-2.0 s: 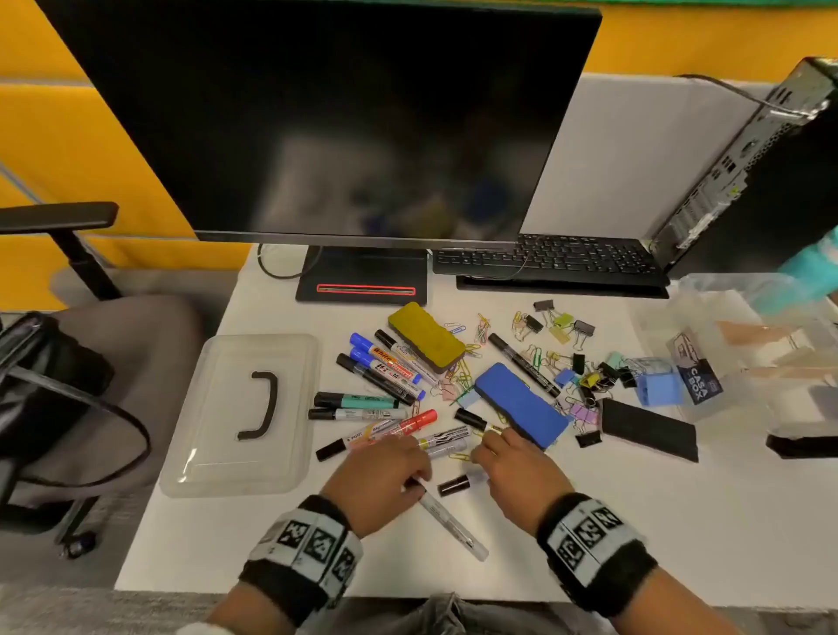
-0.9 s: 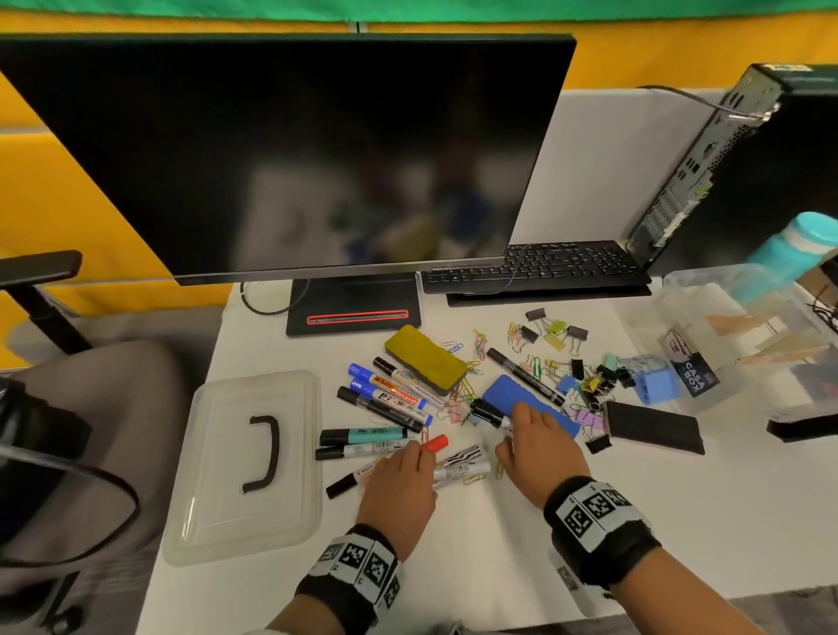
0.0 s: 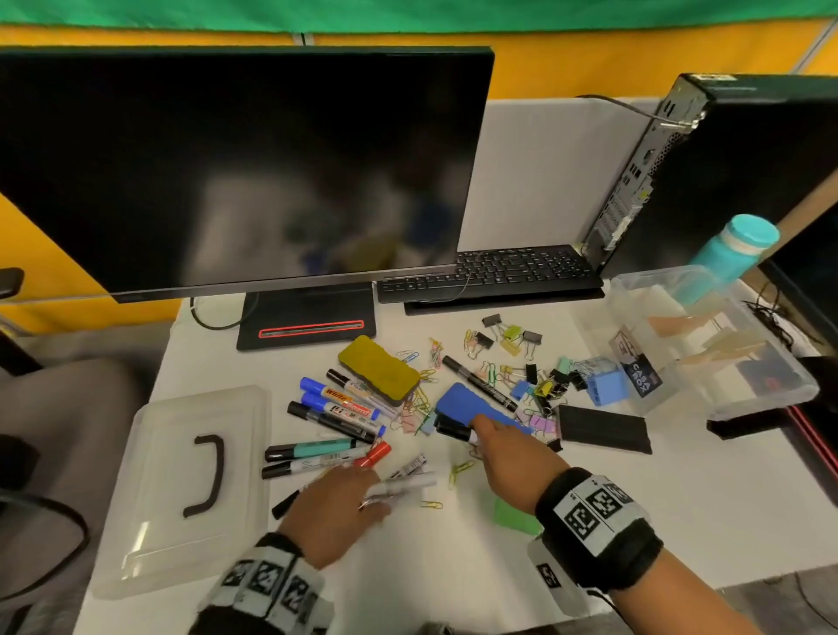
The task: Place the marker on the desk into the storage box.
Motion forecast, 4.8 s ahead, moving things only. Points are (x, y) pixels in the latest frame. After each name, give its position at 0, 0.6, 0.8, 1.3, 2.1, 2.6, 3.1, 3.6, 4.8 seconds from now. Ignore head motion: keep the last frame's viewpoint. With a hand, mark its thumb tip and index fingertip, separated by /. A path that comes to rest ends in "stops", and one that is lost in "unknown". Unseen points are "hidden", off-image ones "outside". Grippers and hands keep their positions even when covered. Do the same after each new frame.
bunch of black-capped markers: (463, 432) (693, 314) (690, 340) (695, 355) hidden hidden hidden hidden hidden
bunch of white markers: (397, 482) (523, 412) (545, 415) (550, 421) (709, 341) (675, 355) (675, 355) (675, 355) hidden
black marker: (479, 384) (479, 384) (479, 384) (479, 384) (479, 384) (479, 384) (479, 384) (468, 375) (403, 444)
red marker: (364, 461) (364, 461) (364, 461) (364, 461) (364, 461) (364, 461) (364, 461) (364, 461) (384, 468)
pair of white markers with black caps: (309, 477) (309, 477) (309, 477) (309, 477) (309, 477) (309, 477) (309, 477) (320, 469) (329, 472)
left hand: (391, 498)/(386, 481) (537, 425)/(525, 401) (547, 432)/(549, 405) (557, 435)/(558, 411) (689, 340)/(682, 334) (678, 322)/(690, 322) (421, 454)/(442, 449) (316, 484)/(312, 476) (298, 489)/(303, 467)
right hand: (485, 447)/(471, 430) (726, 329)/(699, 313) (703, 339)/(682, 333) (718, 330)/(684, 328) (771, 362)/(770, 334) (761, 365)/(763, 336) (606, 399)/(579, 390) (476, 385)/(481, 370) (413, 454)/(409, 436)

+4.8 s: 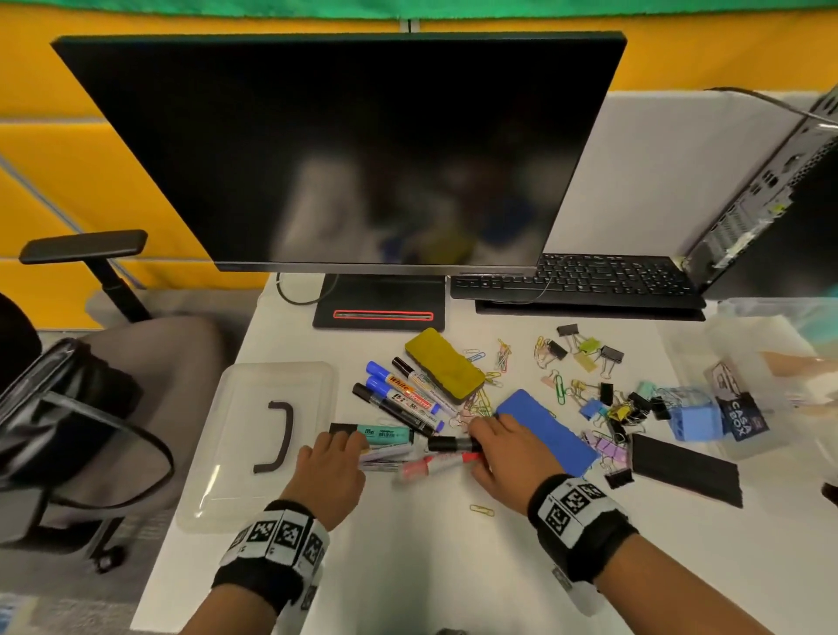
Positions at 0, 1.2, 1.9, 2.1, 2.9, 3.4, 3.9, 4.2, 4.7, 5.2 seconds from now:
black marker: (461, 444) outside hidden hidden hidden hidden hidden hidden hidden hidden
red marker: (440, 463) (809, 397) (797, 396) stops
pair of white markers with black caps: (385, 457) (601, 456) (649, 433) (755, 390) hidden hidden hidden hidden hidden hidden
teal highlighter: (372, 433) (372, 433) (372, 433) (372, 433) (372, 433) (372, 433) (380, 435) (377, 444) (352, 435) (411, 391)
bunch of black and blue markers: (399, 407) (399, 407) (399, 407) (399, 407) (399, 407) (399, 407) (399, 407) (381, 398) (390, 410) (447, 410)
left hand: (356, 468)/(362, 447) (578, 459)/(578, 452) (635, 454)/(637, 438) (731, 401)/(744, 383) (825, 379)/(837, 376) (461, 483)/(465, 474) (356, 463)/(369, 435) (354, 487)/(367, 460) (334, 452)/(344, 434) (398, 390)/(413, 374)
right hand: (470, 455)/(468, 436) outside/(833, 384) outside outside outside (601, 450)/(585, 433) (443, 454)/(439, 442) (401, 435)/(399, 413) (415, 415)/(408, 394) (451, 429)/(459, 406)

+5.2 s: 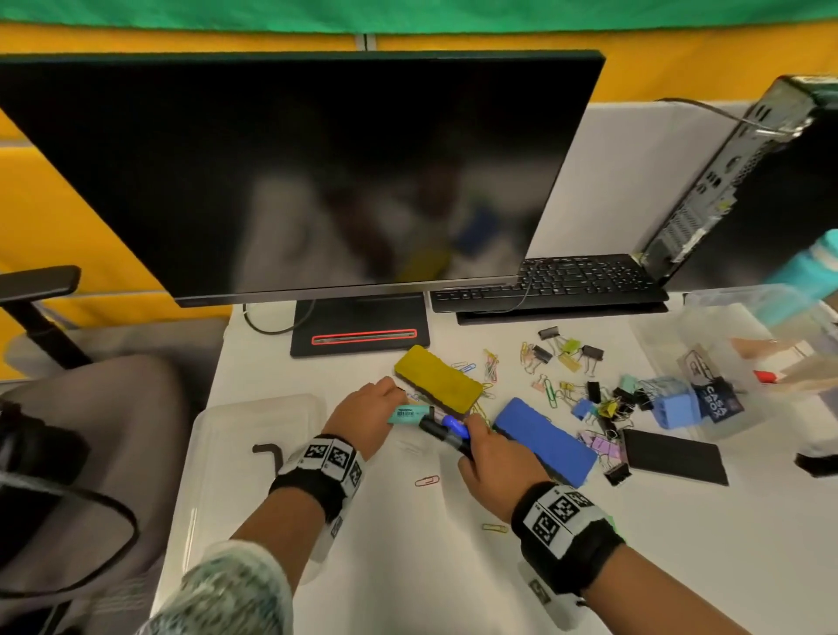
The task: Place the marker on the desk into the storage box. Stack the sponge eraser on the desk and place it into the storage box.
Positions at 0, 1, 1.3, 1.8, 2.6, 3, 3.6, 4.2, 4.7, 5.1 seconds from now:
teal highlighter: (407, 414) (374, 462) (392, 475) (570, 430) (634, 444) (657, 423) (796, 355) (767, 362) stops
blue-capped marker with orange label: (392, 421) (404, 450) (417, 450) (587, 405) (653, 425) (680, 404) (804, 369) (779, 379) stops
bunch of black and blue markers: (449, 431) (407, 412) (410, 421) (795, 318) outside outside outside outside hidden hidden
black and pink sponge eraser: (674, 456) (674, 456) (674, 456) (674, 456) (674, 456) (674, 456) (674, 456) (674, 456) (653, 455) (657, 456)
left hand: (393, 414)/(406, 396) (363, 475)/(378, 447) (390, 485)/(391, 469) (571, 442)/(579, 404) (641, 457)/(652, 423) (665, 439)/(683, 403) (789, 359)/(784, 352) (732, 360)/(742, 344) (529, 486)/(563, 436) (551, 459)/(575, 427)
right hand: (457, 450)/(460, 425) (436, 415)/(432, 389) (435, 429)/(429, 412) (751, 333)/(739, 320) (795, 368)/(786, 360) outside/(812, 343) outside outside (679, 510)/(661, 453) (663, 488)/(661, 439)

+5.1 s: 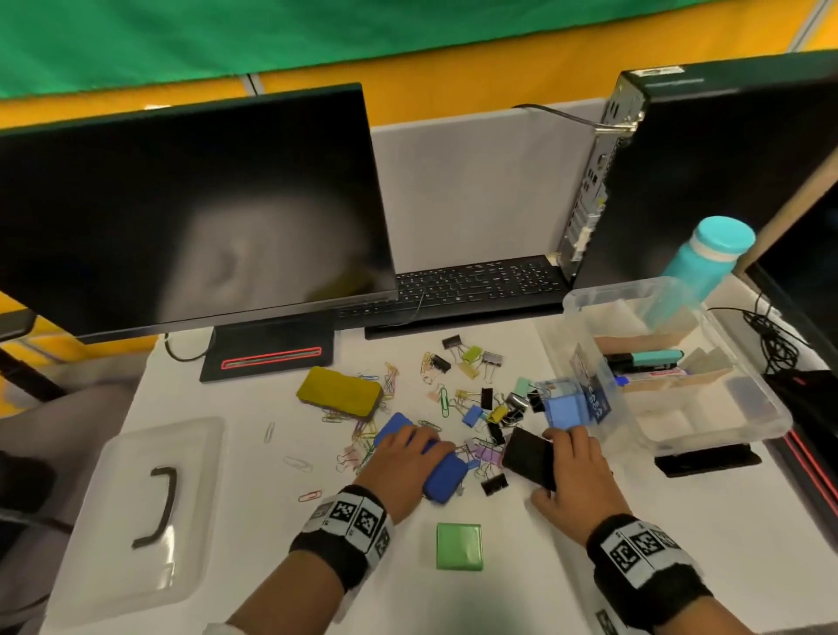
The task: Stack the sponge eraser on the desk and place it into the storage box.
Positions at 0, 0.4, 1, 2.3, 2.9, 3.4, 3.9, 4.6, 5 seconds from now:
blue sponge eraser: (422, 458) (374, 416) (376, 432) (385, 420) (384, 412) (385, 411) (362, 424) (435, 450) (450, 448)
black and pink sponge eraser: (540, 461) (535, 429) (469, 446) (434, 426) (460, 427) (440, 465) (469, 460) (451, 443) (466, 440)
left hand: (425, 469)/(453, 436) (385, 435)/(377, 381) (377, 456)/(373, 403) (390, 443)/(379, 393) (386, 435)/(375, 384) (388, 439)/(385, 381) (368, 437)/(357, 394) (387, 395)/(396, 393) (352, 408)/(359, 367)
right hand: (538, 493)/(542, 443) (525, 457)/(527, 410) (443, 438)/(441, 401) (408, 447)/(412, 410) (444, 362)/(423, 398) (404, 424)/(408, 424) (437, 418)/(465, 407) (413, 465)/(418, 419) (435, 455)/(431, 426)

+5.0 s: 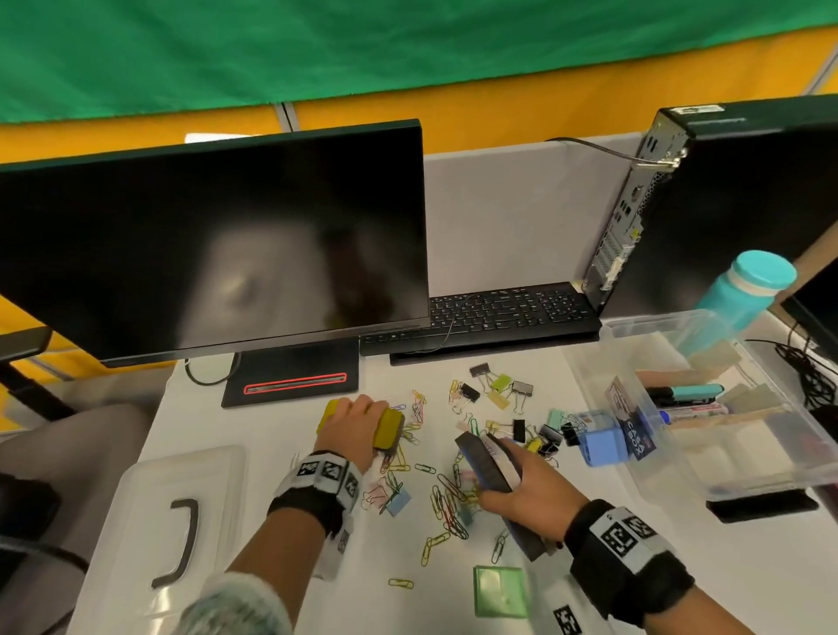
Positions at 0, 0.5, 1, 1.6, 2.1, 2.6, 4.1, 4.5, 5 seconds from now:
blue sponge eraser: (494, 488) (456, 492) (449, 518) (436, 499) (471, 465) (456, 462) (683, 412) (797, 436) (772, 445)
black and pink sponge eraser: (509, 479) (474, 485) (471, 506) (457, 485) (499, 467) (476, 470) (681, 383) (790, 412) (763, 423)
yellow sponge eraser: (361, 424) (382, 460) (400, 440) (404, 432) (428, 468) (426, 471) (690, 443) (819, 465) (792, 470)
left hand: (381, 439)/(388, 396) (385, 483)/(377, 431) (397, 464)/(396, 405) (405, 454)/(399, 403) (435, 449)/(427, 418) (438, 439)/(441, 401) (651, 440)/(635, 346) (757, 474)/(746, 391) (744, 485)/(726, 405)
right hand: (478, 495)/(472, 464) (457, 523)/(436, 462) (468, 539)/(443, 476) (454, 522)/(436, 460) (453, 451)/(457, 407) (457, 403)/(427, 411) (670, 439)/(653, 366) (788, 453)/(767, 390) (785, 457)/(752, 398)

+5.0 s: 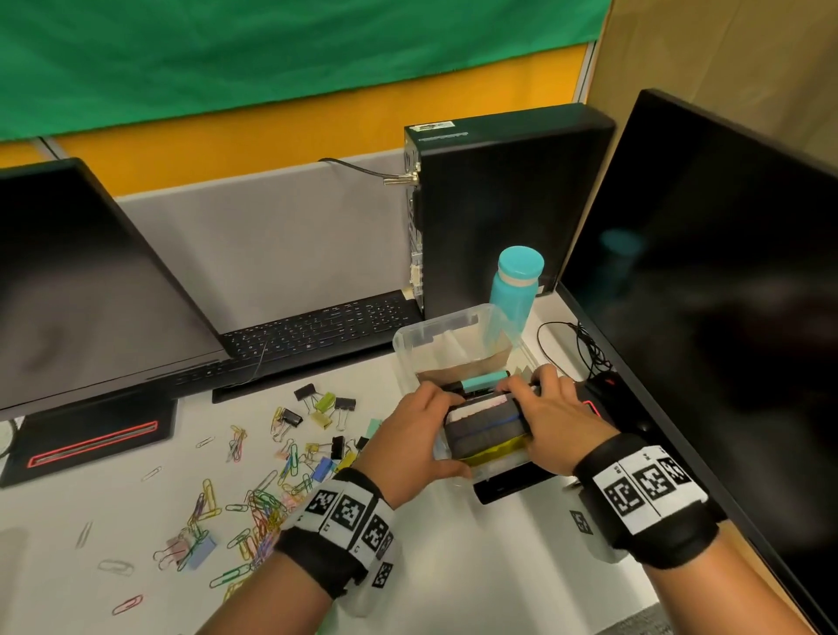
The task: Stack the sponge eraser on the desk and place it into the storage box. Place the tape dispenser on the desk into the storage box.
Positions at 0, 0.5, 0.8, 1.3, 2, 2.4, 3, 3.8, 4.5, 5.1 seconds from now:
blue sponge eraser: (486, 428) (489, 435) (492, 425) (487, 438) (482, 456) (482, 455) (448, 470) stops
black and pink sponge eraser: (481, 408) (484, 415) (488, 409) (484, 418) (481, 439) (481, 438) (441, 453) stops
yellow sponge eraser: (492, 449) (498, 453) (498, 450) (492, 458) (489, 476) (488, 477) hidden hidden hidden hidden
green tape dispenser: (309, 621) (309, 621) (309, 621) (309, 621) (309, 621) (309, 621) (309, 621) (309, 621) (277, 573) (223, 513)
blue tape dispenser: (406, 445) (406, 445) (406, 445) (406, 445) (406, 445) (406, 445) (406, 445) (402, 436) (376, 445) (346, 474)
left hand: (479, 467)/(469, 395) (475, 459)/(467, 419) (464, 468)/(465, 453) (482, 508)/(468, 455) (473, 495)/(447, 488) (461, 483)/(447, 486) (409, 505)/(423, 478) outside/(287, 578) (271, 601)/(276, 542) (223, 515)/(230, 484)
right hand: (520, 433)/(497, 384) (526, 439)/(494, 394) (529, 429)/(508, 400) (511, 424)/(511, 420) (493, 433)/(510, 447) (494, 439)/(507, 451) (463, 415)/(472, 422) (388, 460)/(392, 427) (367, 438)/(372, 429) (329, 464)/(338, 449)

